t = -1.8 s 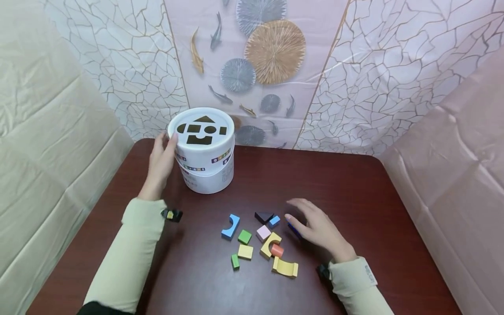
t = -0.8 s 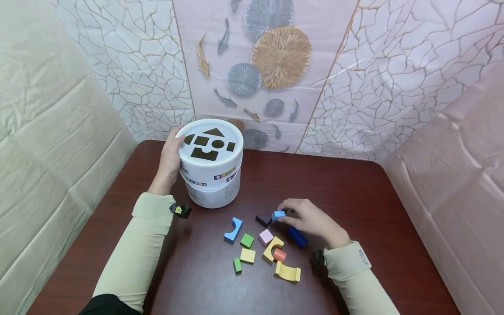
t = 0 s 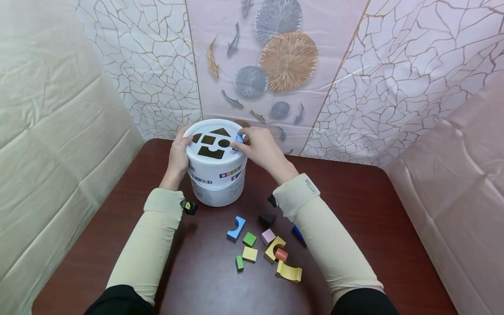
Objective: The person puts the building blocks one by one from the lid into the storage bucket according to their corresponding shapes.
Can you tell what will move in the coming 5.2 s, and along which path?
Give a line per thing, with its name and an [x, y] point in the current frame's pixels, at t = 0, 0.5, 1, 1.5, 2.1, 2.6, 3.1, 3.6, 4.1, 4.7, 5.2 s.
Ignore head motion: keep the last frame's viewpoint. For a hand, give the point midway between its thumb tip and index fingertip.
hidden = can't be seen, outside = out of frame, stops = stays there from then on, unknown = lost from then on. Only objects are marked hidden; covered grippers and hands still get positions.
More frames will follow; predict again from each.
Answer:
dark purple triangular block: [267, 219] [267, 219] [267, 219] [265, 216] [265, 215] [264, 215] [265, 207] [259, 171] [213, 132] stops
right hand: [239, 142] [240, 146] [255, 162] [266, 220] [267, 216] [267, 215] [264, 210] [258, 170] [215, 132] [217, 134] [220, 132]

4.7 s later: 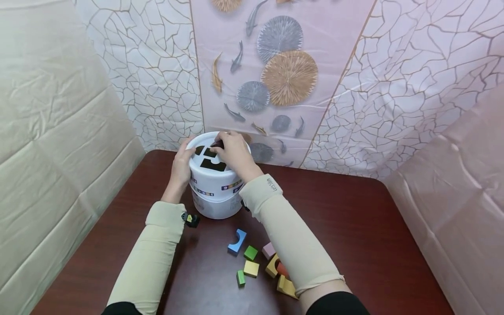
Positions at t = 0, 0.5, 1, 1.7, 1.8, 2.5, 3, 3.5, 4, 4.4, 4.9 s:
light blue arch block: [238, 242] [238, 242] [238, 242] [238, 242] [238, 242] [238, 242] [238, 242] [238, 242] [238, 242] [234, 243] [219, 228]
right hand: [219, 145] [223, 143] [221, 141] [223, 137] [223, 137] [224, 137] [225, 146] [254, 146] [250, 229] [242, 238] [228, 228]

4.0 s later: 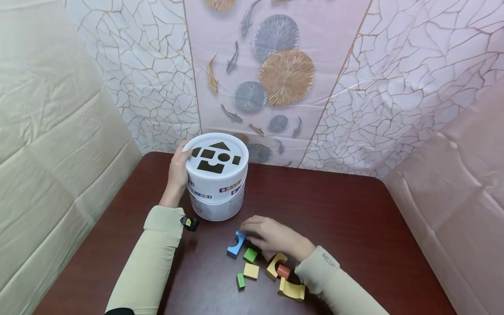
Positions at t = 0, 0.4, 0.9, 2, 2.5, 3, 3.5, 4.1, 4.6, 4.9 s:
light blue arch block: [237, 244] [233, 246] [217, 231] [209, 162] [207, 165] [207, 165] hidden hidden hidden hidden
right hand: [249, 232] [241, 240] [227, 231] [216, 167] [215, 168] [215, 170] [213, 167] [226, 173] [263, 225] [300, 239]

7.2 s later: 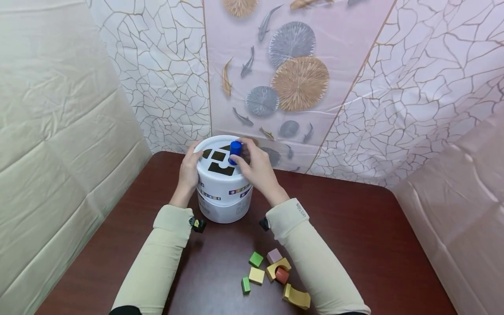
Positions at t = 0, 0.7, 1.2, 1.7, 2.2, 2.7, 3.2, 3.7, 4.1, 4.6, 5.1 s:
yellow square block: [257, 276] [257, 276] [257, 276] [257, 276] [257, 276] [257, 276] [257, 276] [257, 276] [257, 276] [261, 286] [259, 282]
right hand: [239, 149] [238, 153] [238, 154] [237, 157] [238, 161] [249, 164] [270, 196] [259, 254] [256, 262] [258, 262] [261, 257]

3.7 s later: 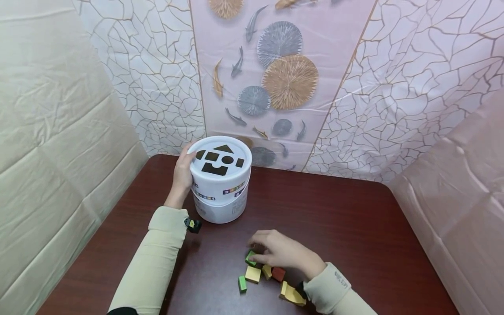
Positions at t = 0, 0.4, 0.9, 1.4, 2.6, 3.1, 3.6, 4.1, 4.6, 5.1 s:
green square block: [251, 258] [252, 258] [252, 258] [255, 254] [246, 169] [240, 159] stops
right hand: [253, 252] [251, 261] [253, 260] [256, 255] [247, 172] [242, 160] stops

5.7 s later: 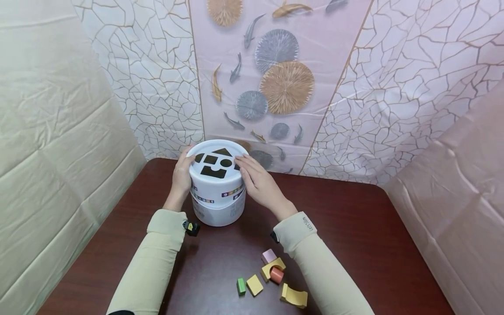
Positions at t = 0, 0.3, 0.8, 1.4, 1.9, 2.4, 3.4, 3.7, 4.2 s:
right hand: [243, 165] [246, 166] [251, 169] [253, 171] [254, 174] [255, 186] [256, 222] [255, 265] [259, 272]

